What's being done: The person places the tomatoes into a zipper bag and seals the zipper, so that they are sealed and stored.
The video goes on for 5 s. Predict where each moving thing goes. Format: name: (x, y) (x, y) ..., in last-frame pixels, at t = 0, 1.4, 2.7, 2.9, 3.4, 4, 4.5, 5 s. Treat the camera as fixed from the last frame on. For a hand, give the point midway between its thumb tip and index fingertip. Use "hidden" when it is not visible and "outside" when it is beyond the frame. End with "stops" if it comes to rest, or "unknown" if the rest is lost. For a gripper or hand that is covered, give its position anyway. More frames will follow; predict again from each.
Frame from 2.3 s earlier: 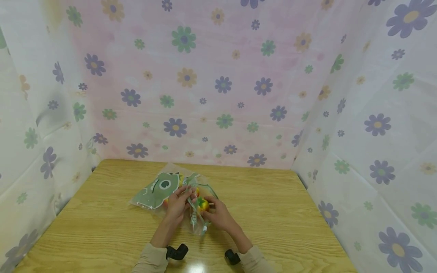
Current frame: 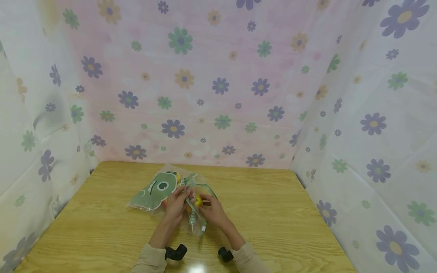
clear zipper bag with green cartoon print: (174, 195) (175, 196) (179, 198) (179, 197) (180, 199) (180, 199) (183, 201) (187, 198)
red and yellow tomato: (197, 202) (194, 211) (194, 211) (194, 211) (194, 211) (194, 211) (193, 213) (199, 211)
left hand: (192, 189) (192, 190) (197, 191) (197, 190) (200, 192) (200, 195) (196, 208) (192, 235)
right hand: (202, 202) (212, 203) (212, 195) (209, 198) (206, 202) (211, 199) (218, 189) (224, 184)

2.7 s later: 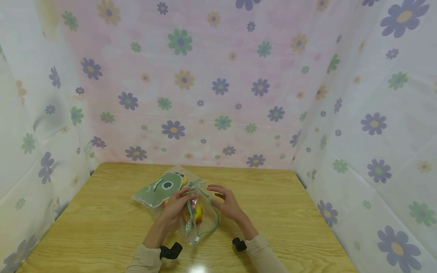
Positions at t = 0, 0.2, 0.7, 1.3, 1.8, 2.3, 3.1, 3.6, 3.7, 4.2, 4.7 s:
clear zipper bag with green cartoon print: (179, 199) (179, 199) (180, 200) (181, 200) (184, 202) (188, 200) (193, 191) (191, 186) (192, 187) (195, 185) (199, 184)
red and yellow tomato: (195, 212) (195, 212) (195, 212) (195, 212) (194, 215) (199, 213) (200, 203) (188, 195) (187, 194) (184, 189) (187, 192)
left hand: (197, 192) (197, 191) (200, 193) (201, 196) (197, 210) (192, 237) (187, 211) (167, 190) (166, 187) (162, 175) (165, 171)
right hand: (212, 196) (210, 199) (207, 203) (212, 200) (218, 190) (224, 185) (234, 179) (238, 179) (239, 178) (238, 170) (241, 166)

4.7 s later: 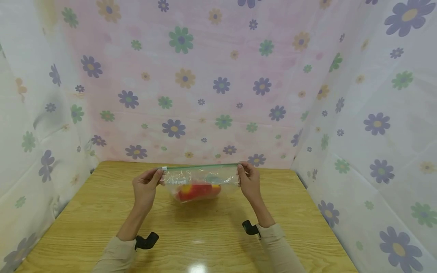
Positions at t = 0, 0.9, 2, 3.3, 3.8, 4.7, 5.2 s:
clear zipper bag with green cartoon print: (199, 184) (203, 184) (204, 183) (205, 184) (205, 185) stops
red and yellow tomato: (188, 193) (193, 193) (193, 191) (194, 193) (194, 194) (196, 194) (199, 196)
left hand: (165, 170) (171, 174) (171, 169) (172, 171) (173, 171) (176, 171) (180, 172)
right hand: (241, 166) (244, 166) (246, 166) (247, 172) (248, 170) (216, 163) (190, 171)

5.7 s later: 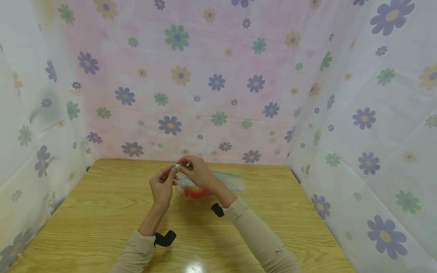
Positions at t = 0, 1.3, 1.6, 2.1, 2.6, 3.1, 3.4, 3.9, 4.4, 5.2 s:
left hand: (178, 168) (178, 168) (177, 168) (176, 167) (174, 166) (172, 167) (172, 168) (171, 169) stops
right hand: (180, 167) (184, 168) (186, 169) (189, 169) (194, 169) (198, 170) (199, 172) (203, 173) (208, 174) (225, 177)

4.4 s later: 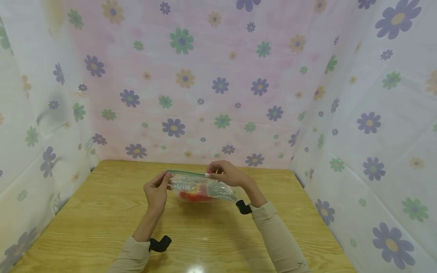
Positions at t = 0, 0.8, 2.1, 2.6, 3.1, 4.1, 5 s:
clear zipper bag with green cartoon print: (200, 187) (200, 188) (199, 185) (199, 185) (202, 183) (204, 199) (205, 201)
left hand: (173, 172) (171, 172) (165, 172) (164, 172) (164, 166) (167, 159) (171, 171)
right hand: (211, 177) (227, 180) (239, 173) (240, 173) (245, 165) (247, 169) (245, 172)

